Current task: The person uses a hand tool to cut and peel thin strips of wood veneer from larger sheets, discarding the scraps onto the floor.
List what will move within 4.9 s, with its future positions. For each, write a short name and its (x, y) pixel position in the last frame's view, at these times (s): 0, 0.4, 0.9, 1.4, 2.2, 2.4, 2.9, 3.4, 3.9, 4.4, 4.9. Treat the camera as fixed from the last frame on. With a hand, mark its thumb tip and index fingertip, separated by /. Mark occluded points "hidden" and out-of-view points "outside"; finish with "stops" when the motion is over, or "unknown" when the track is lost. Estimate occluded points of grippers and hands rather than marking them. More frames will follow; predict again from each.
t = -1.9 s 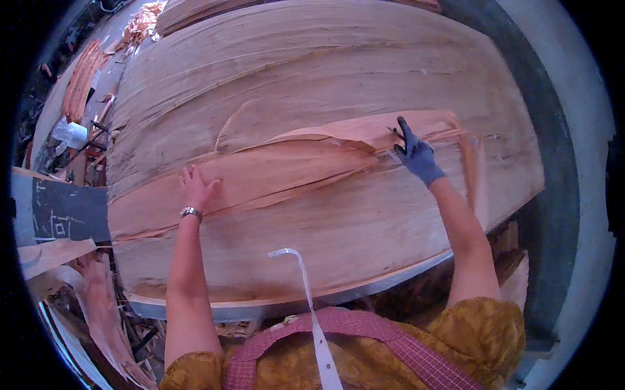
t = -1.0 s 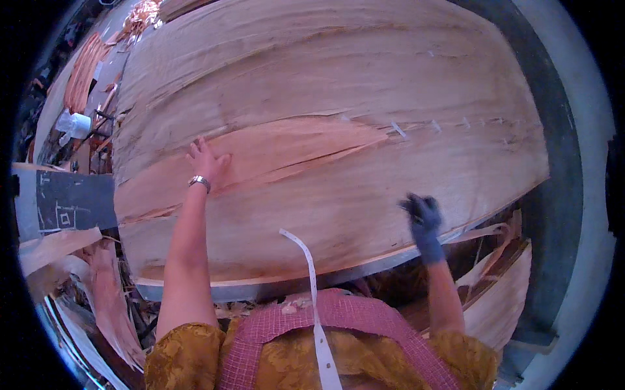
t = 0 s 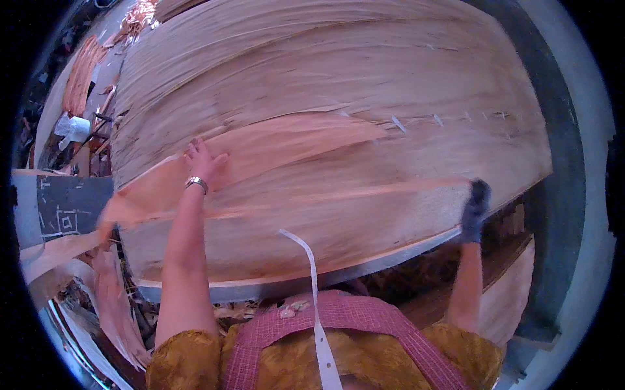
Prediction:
utility knife: (341, 194) (350, 235) (374, 349) (234, 128) (248, 140) (265, 126) (348, 118) (346, 120) (380, 135) (388, 134) (398, 147)
tapered reddish veneer patch: (252, 151) (243, 153) (251, 149) (226, 163) (227, 164) (231, 162) (235, 154) stops
long thin veneer sliver: (327, 197) (498, 238) hidden hidden hidden hidden hidden hidden hidden hidden hidden
white perforated tape strip: (311, 259) (311, 259) (293, 260) (283, 210) (284, 203) (290, 191) (328, 190) (323, 194) (342, 205) (334, 188) (351, 192)
left hand: (223, 159)/(195, 139) (226, 159)/(196, 140) (221, 164)/(192, 146) (228, 158)/(199, 142) (228, 160)/(222, 139) (227, 161)/(222, 140) (305, 126)/(308, 108) (319, 128)/(324, 117) (321, 131)/(329, 118) (350, 160)/(356, 140) (377, 161)/(387, 138)
right hand: (475, 191)/(477, 182) (505, 255)/(506, 251) (333, 348)/(291, 329) (224, 145)/(226, 148) (243, 151)/(247, 156) (268, 130)/(273, 134) (334, 125)/(333, 129) (333, 127)/(330, 131) (370, 140)/(365, 143) (382, 139)/(384, 137) (390, 152)/(388, 156)

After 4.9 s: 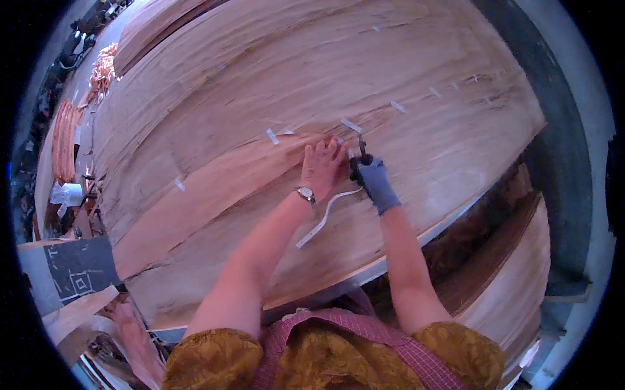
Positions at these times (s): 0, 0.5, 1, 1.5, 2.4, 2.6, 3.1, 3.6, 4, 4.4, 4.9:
utility knife: (363, 150) (335, 164) (256, 190) (233, 222) (146, 215) (150, 228) (174, 250) (153, 250) (123, 245) (134, 229) (129, 253)
white perforated tape strip: (328, 207) (386, 173) (269, 228) (269, 235) (165, 235) (164, 253) (187, 286) (158, 264) (140, 273) (148, 252) (129, 259)
left hand: (343, 170)/(347, 144) (244, 222)/(225, 200) (249, 228)/(241, 206) (230, 226)/(220, 205) (149, 236)/(139, 224) (153, 235)/(144, 222) (149, 245)/(140, 231) (166, 267)/(159, 256) (131, 257)/(123, 250) (128, 253)/(118, 243) (127, 255)/(120, 245)
right hand: (354, 157)/(355, 161) (334, 177)/(326, 159) (254, 205)/(255, 203) (235, 231)/(232, 228) (148, 225)/(155, 223) (151, 240)/(156, 239) (172, 261)/(178, 261) (155, 262)/(160, 260) (124, 256)/(129, 252) (134, 235)/(138, 230) (128, 262)/(133, 263)

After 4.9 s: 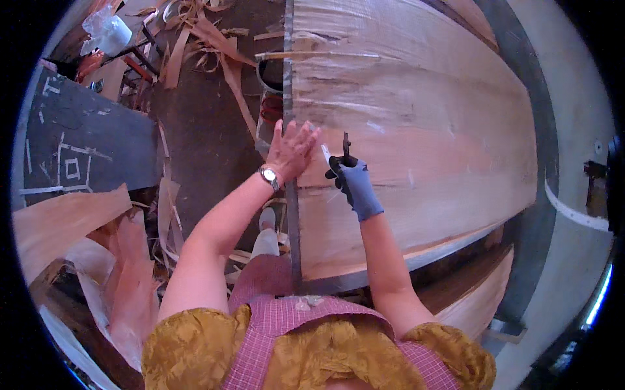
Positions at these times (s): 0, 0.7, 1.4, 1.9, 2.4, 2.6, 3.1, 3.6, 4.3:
utility knife: (347, 148) (331, 191) (386, 183) (438, 172) (439, 189) (449, 166) (439, 136) (310, 243) (453, 196)
white perforated tape strip: (327, 156) (317, 202) (371, 185) hidden hidden hidden hidden hidden hidden
large pale veneer sheet: (444, 109) (444, 109) (444, 109) (444, 109) (444, 109) (444, 109) (444, 109) (432, 113) (466, 147)
left hand: (309, 148)/(320, 129) (303, 206)/(316, 188) (361, 206)/(375, 185) (401, 194)/(415, 174) (420, 199)/(430, 184) (418, 175)/(429, 158) (415, 170)/(421, 147) (259, 182)/(258, 168) (335, 139)/(298, 121)
right hand: (331, 160)/(329, 164) (318, 202)/(316, 203) (374, 190)/(370, 192) (427, 176)/(427, 179) (428, 194)/(426, 197) (441, 168)/(439, 168) (428, 133)/(431, 143) (320, 240)/(321, 230) (428, 204)/(432, 196)

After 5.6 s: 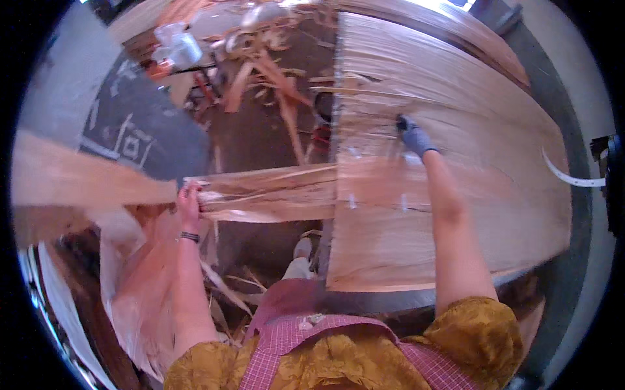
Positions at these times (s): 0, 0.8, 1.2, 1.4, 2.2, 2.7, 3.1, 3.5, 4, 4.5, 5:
utility knife: (400, 119) (193, 294) hidden hidden hidden (196, 279) (197, 276) (195, 273) (205, 270) (205, 270) (144, 270)
ragged tan veneer strip: (273, 193) (146, 349) (137, 352) (132, 333) (190, 280) (186, 285) (198, 287) (192, 293) (192, 291) (190, 292) (191, 297)
left hand: (191, 181)/(198, 188) (100, 371)/(106, 369) (98, 364)/(104, 363) (100, 358)/(104, 356) (191, 308)/(194, 295) (196, 299)/(196, 298) (210, 321)/(209, 318) (203, 316)/(202, 317) (203, 316)/(202, 317) (198, 310)/(199, 315) (198, 315)/(199, 319)
right hand: (398, 122)/(396, 117) (195, 307)/(186, 288) (180, 336)/(180, 333) (157, 305)/(160, 306) (183, 276)/(181, 271) (200, 293)/(202, 291) (196, 288)/(199, 289) (199, 286)/(201, 286) (206, 282)/(209, 282) (205, 282)/(208, 281) (141, 275)/(145, 275)

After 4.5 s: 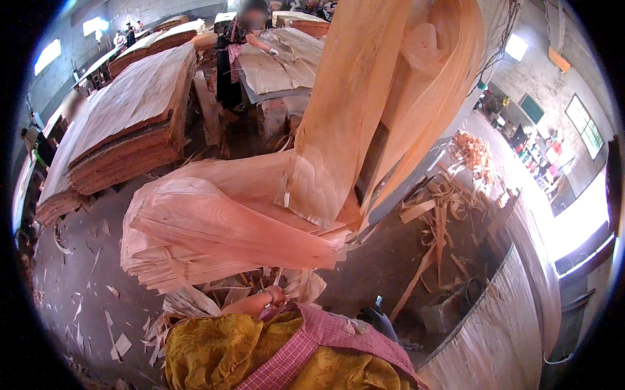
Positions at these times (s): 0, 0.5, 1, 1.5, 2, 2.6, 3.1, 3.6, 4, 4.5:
utility knife: (378, 304) (400, 275) (494, 298) (457, 302) (449, 302) (475, 295) (482, 343) (482, 303) (473, 257) (474, 238)
ragged tan veneer strip: (302, 286) (286, 285) (287, 283) (334, 297) (370, 274) (403, 235) (433, 241) (439, 207) (422, 178) (451, 193)
long thin wooden stick: hidden hidden hidden (513, 311) (513, 311) (523, 300) (522, 340) hidden hidden hidden
left hand: (288, 300)/(278, 300) (275, 298)/(267, 299) (282, 295)/(279, 295) (331, 294)/(329, 292) (376, 268)/(374, 265) (413, 229)/(409, 226) (451, 228)/(449, 228) (459, 196)/(459, 202) (434, 169)/(433, 172) (467, 178)/(467, 185)
right hand: (369, 309)/(362, 309) (395, 275)/(387, 274) (484, 347)/(491, 295) (512, 337)/(529, 301) (449, 299)/(444, 300) (477, 288)/(474, 289) (485, 338)/(480, 338) (482, 302)/(482, 303) (472, 256)/(473, 255) (475, 238)/(474, 239)

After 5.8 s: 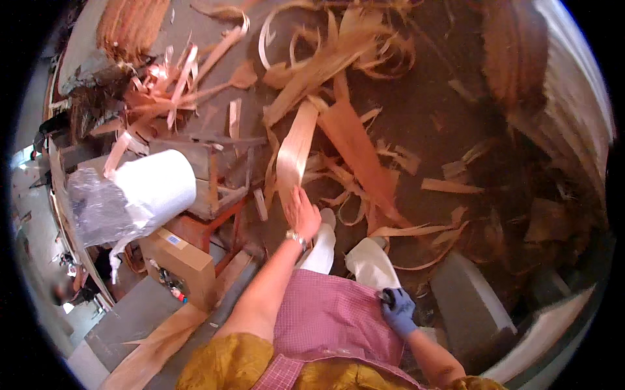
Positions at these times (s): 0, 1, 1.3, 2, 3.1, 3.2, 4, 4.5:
utility knife: (387, 297) outside outside outside (466, 387) (468, 386) (436, 386) outside
short smooth peach veneer strip: (296, 151) (455, 385) outside (449, 381) (460, 380) (461, 380) (454, 383) (457, 384)
left hand: (313, 207)/(300, 188) outside outside (459, 387)/(462, 380) (476, 380)/(479, 384) (476, 380)/(479, 384) (464, 386)/(476, 382) (465, 385)/(480, 386)
right hand: (385, 301)/(387, 292) outside outside outside (466, 388)/(459, 386) (469, 386)/(462, 384) (430, 388)/(432, 388) outside

